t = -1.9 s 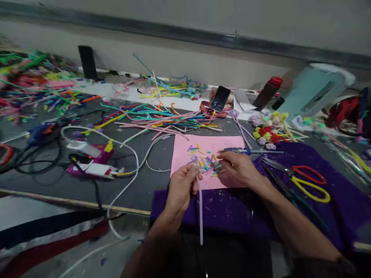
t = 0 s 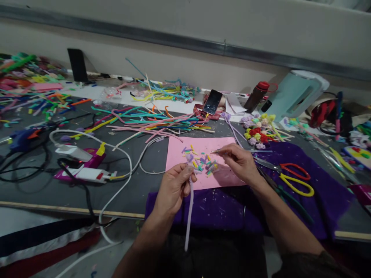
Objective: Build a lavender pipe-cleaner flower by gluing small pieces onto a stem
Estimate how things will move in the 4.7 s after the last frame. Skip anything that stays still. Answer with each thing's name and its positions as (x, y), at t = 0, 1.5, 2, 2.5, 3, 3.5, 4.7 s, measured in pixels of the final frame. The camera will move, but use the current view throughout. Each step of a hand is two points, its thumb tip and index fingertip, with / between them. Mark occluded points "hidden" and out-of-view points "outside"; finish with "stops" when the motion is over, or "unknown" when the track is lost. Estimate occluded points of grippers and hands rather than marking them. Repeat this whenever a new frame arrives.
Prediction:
lavender pipe-cleaner flower with stem: (191, 201) (200, 202) (202, 204) (200, 204) (196, 208) (191, 207) (190, 212)
left hand: (194, 168)/(192, 175) (201, 170)/(201, 178) (201, 171)/(201, 179) (201, 173)/(199, 178) (200, 172)/(198, 180) (208, 180)/(204, 187) (209, 183)/(207, 189)
right hand: (224, 156)/(218, 154) (209, 165)/(206, 164) (205, 170)/(206, 170) (207, 170)/(207, 173) (208, 173)/(206, 172) (220, 166)/(219, 168) (215, 175)/(214, 177)

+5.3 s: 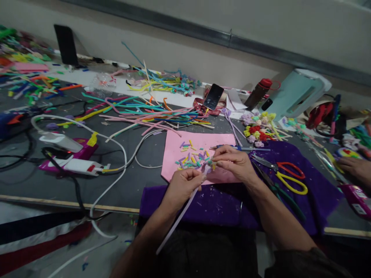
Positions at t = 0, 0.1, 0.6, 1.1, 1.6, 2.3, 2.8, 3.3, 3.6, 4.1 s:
lavender pipe-cleaner flower with stem: (189, 203) (189, 202) (191, 196) (191, 198) (197, 196) (208, 194) (206, 192) (186, 200) stops
left hand: (206, 175)/(203, 184) (205, 173)/(202, 182) (195, 168)/(197, 171) (193, 166)/(194, 170) (201, 166)/(199, 168) (194, 164)/(196, 175) (196, 167)/(194, 171) (188, 167)/(188, 170) (188, 170)/(186, 172) (190, 171)/(188, 173)
right hand: (218, 164)/(212, 160) (221, 159)/(216, 156) (210, 168)/(207, 171) (206, 171)/(204, 175) (200, 173)/(201, 175) (207, 170)/(209, 172) (212, 167)/(211, 168) (227, 163)/(222, 163) (221, 166)/(218, 165) (218, 165)/(216, 167)

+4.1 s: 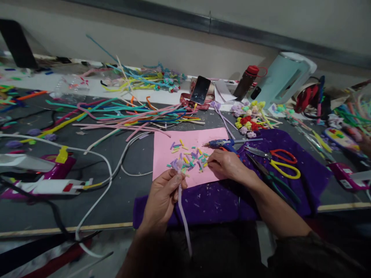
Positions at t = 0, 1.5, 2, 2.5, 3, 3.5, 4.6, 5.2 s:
lavender pipe-cleaner flower with stem: (181, 207) (182, 208) (199, 199) (201, 202) (198, 207) (196, 205) (195, 206) (193, 203)
blue hot glue gun: (226, 144) (226, 144) (226, 144) (226, 144) (226, 144) (227, 145) (239, 137) (225, 157)
left hand: (182, 176)/(180, 178) (183, 175)/(183, 178) (197, 165)/(198, 171) (200, 170)/(198, 177) (203, 173)/(199, 180) (195, 170)/(194, 177) (187, 167)/(189, 177) (185, 166)/(189, 176)
right hand: (212, 163)/(210, 165) (219, 153)/(217, 153) (208, 164)/(207, 166) (206, 169)/(204, 173) (208, 173)/(206, 175) (232, 151)/(236, 152) (238, 151)/(232, 144) (226, 175)/(220, 172)

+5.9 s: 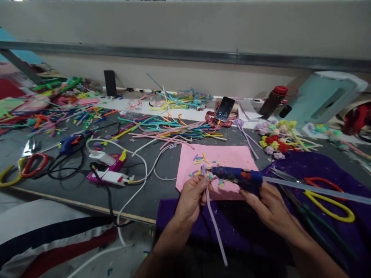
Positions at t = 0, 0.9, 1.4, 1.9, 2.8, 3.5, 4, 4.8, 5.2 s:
lavender pipe-cleaner flower with stem: (212, 215) (212, 214) (211, 215) (208, 222) (200, 226) (194, 225) (195, 226) (192, 215) (194, 210)
blue hot glue gun: (243, 177) (244, 180) (244, 180) (247, 158) (246, 161) stops
left hand: (208, 177)/(210, 188) (209, 177)/(210, 189) (209, 178)/(210, 188) (210, 180)/(210, 187) (217, 186)/(221, 193) (221, 191)/(225, 200) (222, 192)/(224, 200) (214, 184)/(218, 191) (205, 178)/(209, 183)
right hand: (244, 194)/(238, 185) (244, 194)/(241, 191) (245, 194)/(241, 190) (247, 166)/(251, 165) (236, 184)/(233, 186) (232, 185)/(228, 186) (230, 187)/(226, 188) (240, 172)/(231, 167) (219, 186)/(217, 191)

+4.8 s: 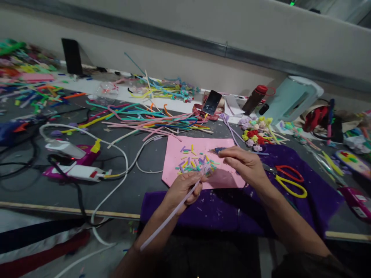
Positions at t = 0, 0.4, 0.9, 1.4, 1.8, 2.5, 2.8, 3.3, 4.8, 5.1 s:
lavender pipe-cleaner flower with stem: (179, 206) (182, 201) (190, 200) (192, 199) (192, 202) (192, 202) (189, 203) (186, 202) (179, 205) (180, 208)
left hand: (202, 175)/(205, 181) (193, 169)/(197, 174) (196, 173)/(199, 178) (198, 175)/(202, 181) (200, 177)/(203, 180) (199, 176)/(202, 180) (193, 170)/(198, 176) (187, 168)/(191, 172) (194, 172)/(195, 181) (198, 173)/(199, 183)
right hand: (227, 162)/(219, 157) (207, 176)/(204, 181) (211, 167)/(208, 159) (209, 168)/(210, 169) (209, 169)/(211, 171) (207, 166)/(206, 171) (212, 162)/(206, 161) (201, 170)/(200, 172) (211, 165)/(207, 162) (209, 173)/(200, 169)

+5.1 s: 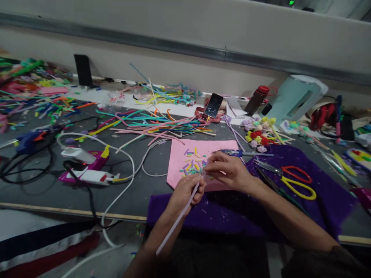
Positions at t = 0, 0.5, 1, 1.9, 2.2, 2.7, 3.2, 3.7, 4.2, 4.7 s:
lavender pipe-cleaner flower with stem: (185, 209) (185, 212) (185, 212) (187, 206) (192, 205) (192, 208) (192, 210) (192, 207) (197, 206) (204, 206)
left hand: (201, 175)/(203, 185) (203, 176)/(205, 185) (204, 177)/(205, 186) (191, 172)/(196, 179) (198, 175)/(201, 182) (200, 177)/(203, 183) (202, 177)/(203, 183) (200, 175)/(203, 181) (193, 172)/(197, 170) (198, 176)/(199, 173)
right hand: (212, 175)/(204, 171) (212, 174)/(208, 174) (212, 174)/(208, 174) (207, 170)/(205, 168) (210, 165)/(211, 173) (208, 166)/(213, 173) (209, 168)/(215, 175) (214, 165)/(216, 175) (195, 181)/(197, 191) (199, 184)/(205, 195)

